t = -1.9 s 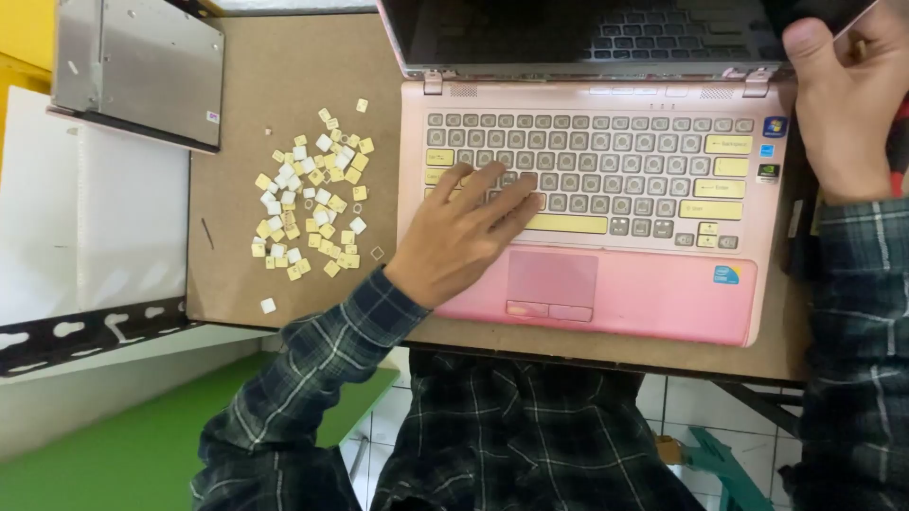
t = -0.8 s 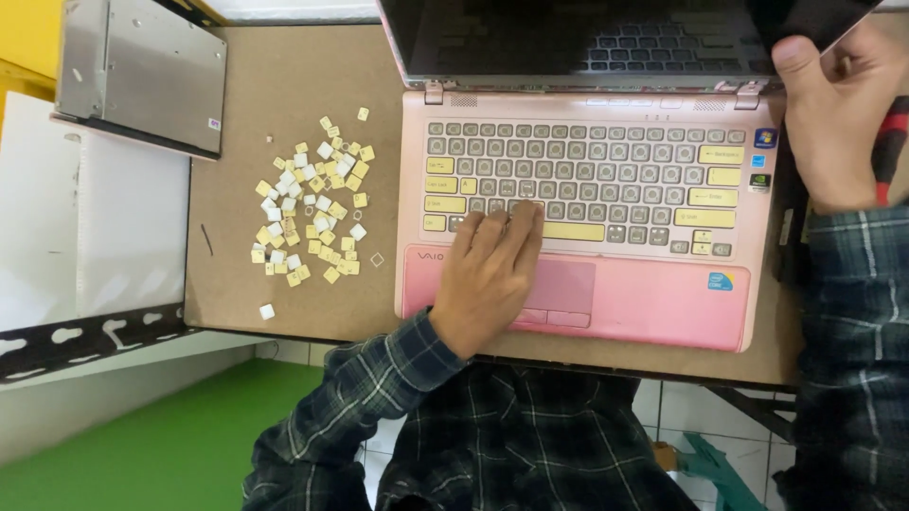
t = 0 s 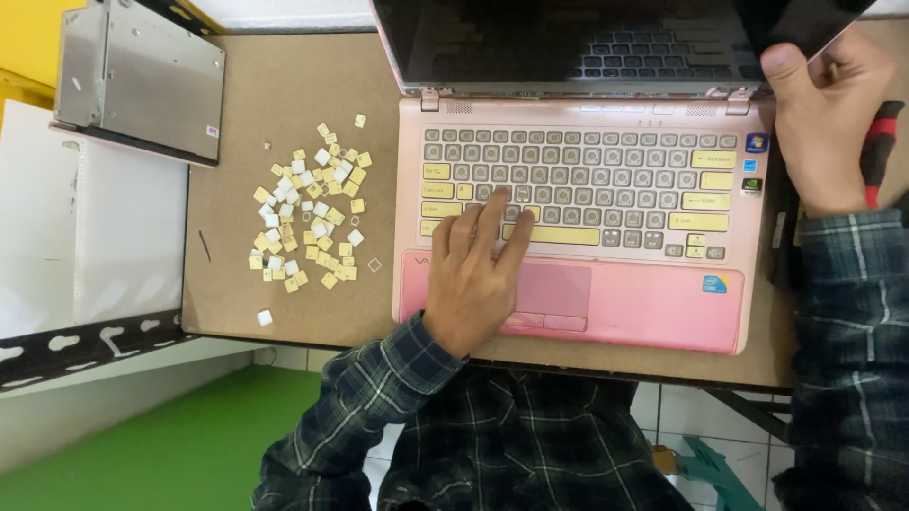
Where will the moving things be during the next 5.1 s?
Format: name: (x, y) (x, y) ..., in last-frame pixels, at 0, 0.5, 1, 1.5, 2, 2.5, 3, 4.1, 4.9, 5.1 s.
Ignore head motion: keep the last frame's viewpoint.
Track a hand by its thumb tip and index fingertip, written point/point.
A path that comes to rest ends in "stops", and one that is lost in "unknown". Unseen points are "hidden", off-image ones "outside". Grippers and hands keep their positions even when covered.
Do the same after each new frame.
small yellow keycap: hidden hidden hidden hidden hidden (358, 213) (394, 202) (498, 167) (498, 173) (500, 174)
left hand: (489, 244)/(526, 215) (468, 238)/(497, 213) (302, 255)/(284, 225) (326, 250)/(314, 237) (308, 232)/(307, 245) (351, 219)/(340, 178) (403, 205)/(397, 189) (492, 172)/(500, 158) (495, 173)/(494, 160) (499, 175)/(501, 163)
right hand: (765, 43)/(784, 72) (768, 42)/(795, 83) (756, 53)/(761, 62) (775, 48)/(780, 92) (785, 38)/(803, 81) (777, 45)/(817, 71) (777, 45)/(825, 80) (769, 38)/(804, 92) stops

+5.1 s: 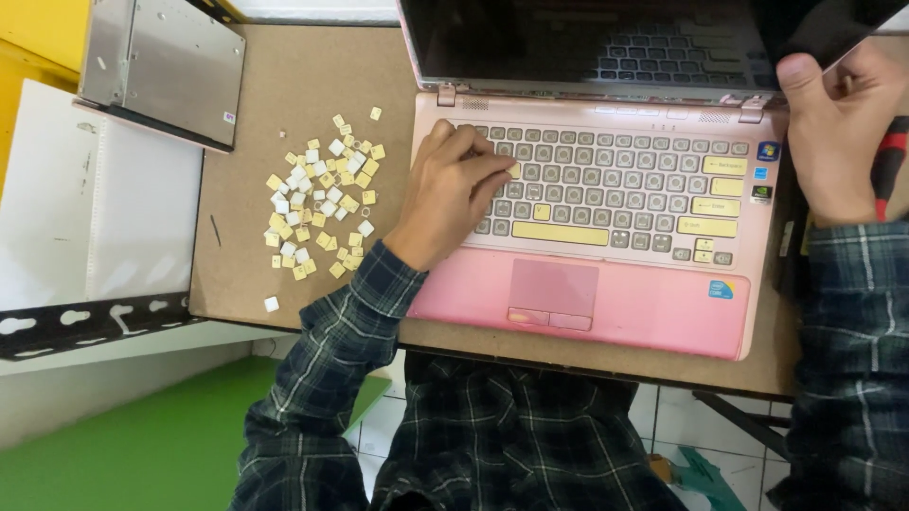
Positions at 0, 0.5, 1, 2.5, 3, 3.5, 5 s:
left hand: (512, 171)/(515, 159) (494, 175)/(511, 169) (504, 180)/(516, 173) (467, 191)/(505, 168) (475, 193)/(506, 172) (466, 194)/(508, 170) (453, 182)/(486, 170)
right hand: (785, 50)/(821, 100) (782, 52)/(806, 93) (782, 58)/(804, 90) (784, 55)/(808, 92) (782, 55)/(799, 87) stops

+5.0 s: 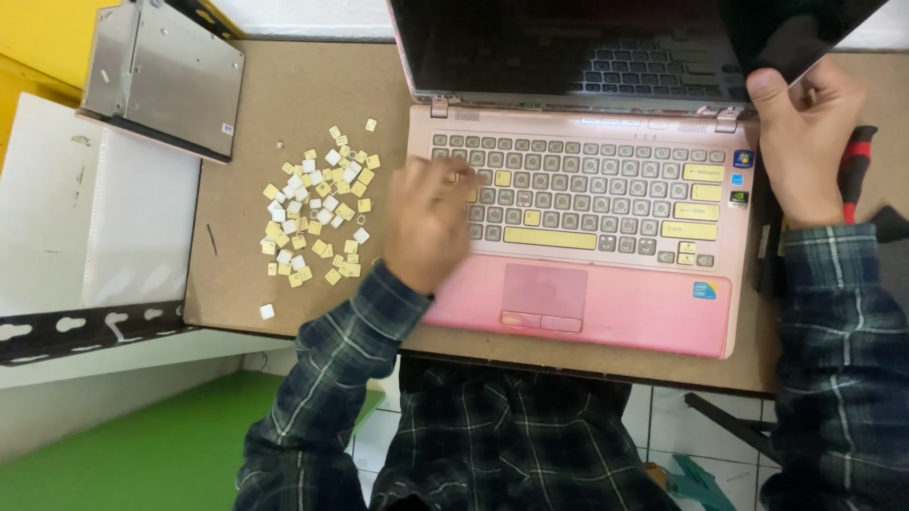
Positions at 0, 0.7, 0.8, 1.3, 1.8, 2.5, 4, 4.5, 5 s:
left hand: (446, 190)/(476, 178) (434, 190)/(465, 195) (433, 194)/(462, 194) (417, 180)/(433, 177) (427, 181)/(413, 166) (438, 183)/(410, 148) (429, 184)/(413, 161) (449, 185)/(410, 155) (434, 164)/(401, 140)

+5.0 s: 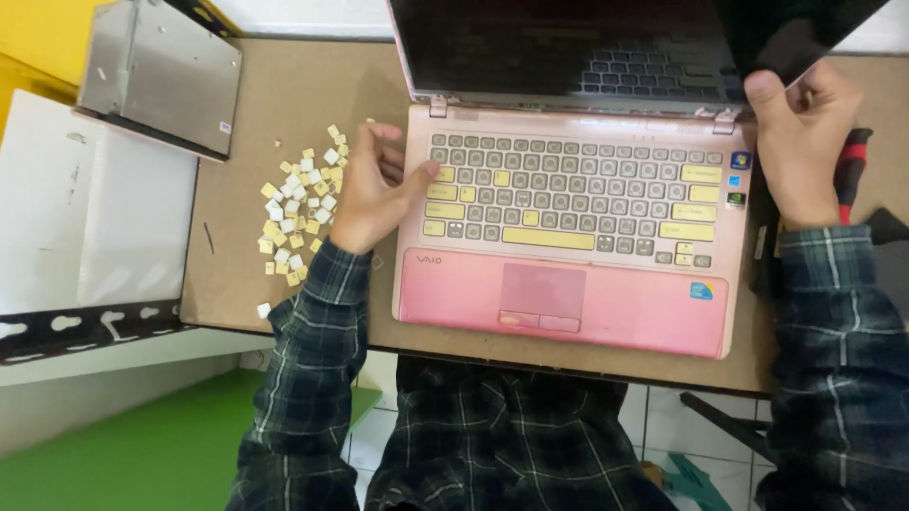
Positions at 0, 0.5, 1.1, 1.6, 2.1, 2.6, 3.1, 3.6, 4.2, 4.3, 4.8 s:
left hand: (435, 164)/(402, 140) (446, 180)/(412, 133) (443, 208)/(411, 132) (447, 208)/(415, 135) (436, 224)/(415, 134) (379, 172)/(362, 119) (312, 154)/(321, 151) (405, 201)/(404, 174) (341, 185)/(354, 168) (360, 172)/(356, 156) (365, 165)/(366, 164)

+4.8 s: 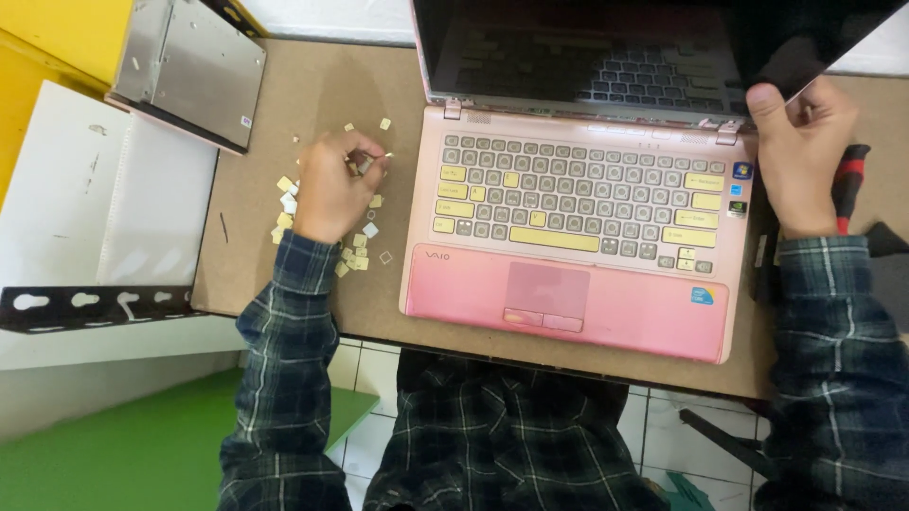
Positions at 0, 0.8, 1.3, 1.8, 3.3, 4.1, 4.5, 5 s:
left hand: (380, 162)/(381, 161) (473, 187)/(506, 179) (459, 184)/(507, 172) (448, 191)/(495, 164) (309, 176)/(315, 174) (305, 181)/(305, 169) (316, 179)/(314, 171) (311, 176)/(314, 177)
right hand: (752, 84)/(767, 113) (753, 86)/(782, 126) (752, 86)/(765, 112) (753, 85)/(773, 125) (763, 86)/(804, 129) (765, 83)/(801, 127) (764, 86)/(795, 122) (761, 82)/(788, 126)

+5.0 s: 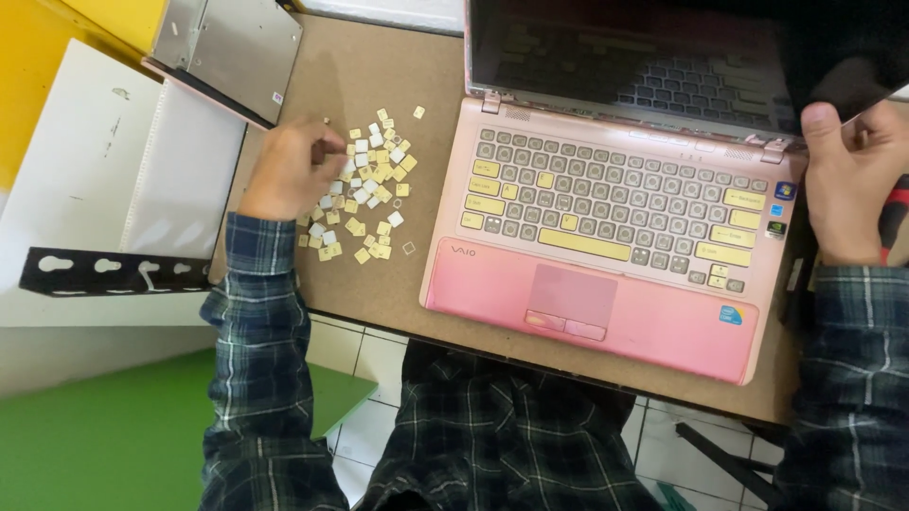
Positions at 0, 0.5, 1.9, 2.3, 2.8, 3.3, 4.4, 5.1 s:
left hand: (342, 158)/(345, 159) (333, 180)/(332, 161) (548, 201)/(563, 194) (551, 201)/(555, 207) (561, 215)/(573, 210) (558, 204)/(563, 202) (566, 188)/(556, 213) (550, 195)/(555, 201)
right hand: (815, 99)/(839, 147) (819, 105)/(857, 151) (808, 105)/(821, 137) (811, 102)/(834, 149) (812, 102)/(825, 139) (808, 102)/(831, 146) (809, 104)/(827, 143) (808, 102)/(825, 137)

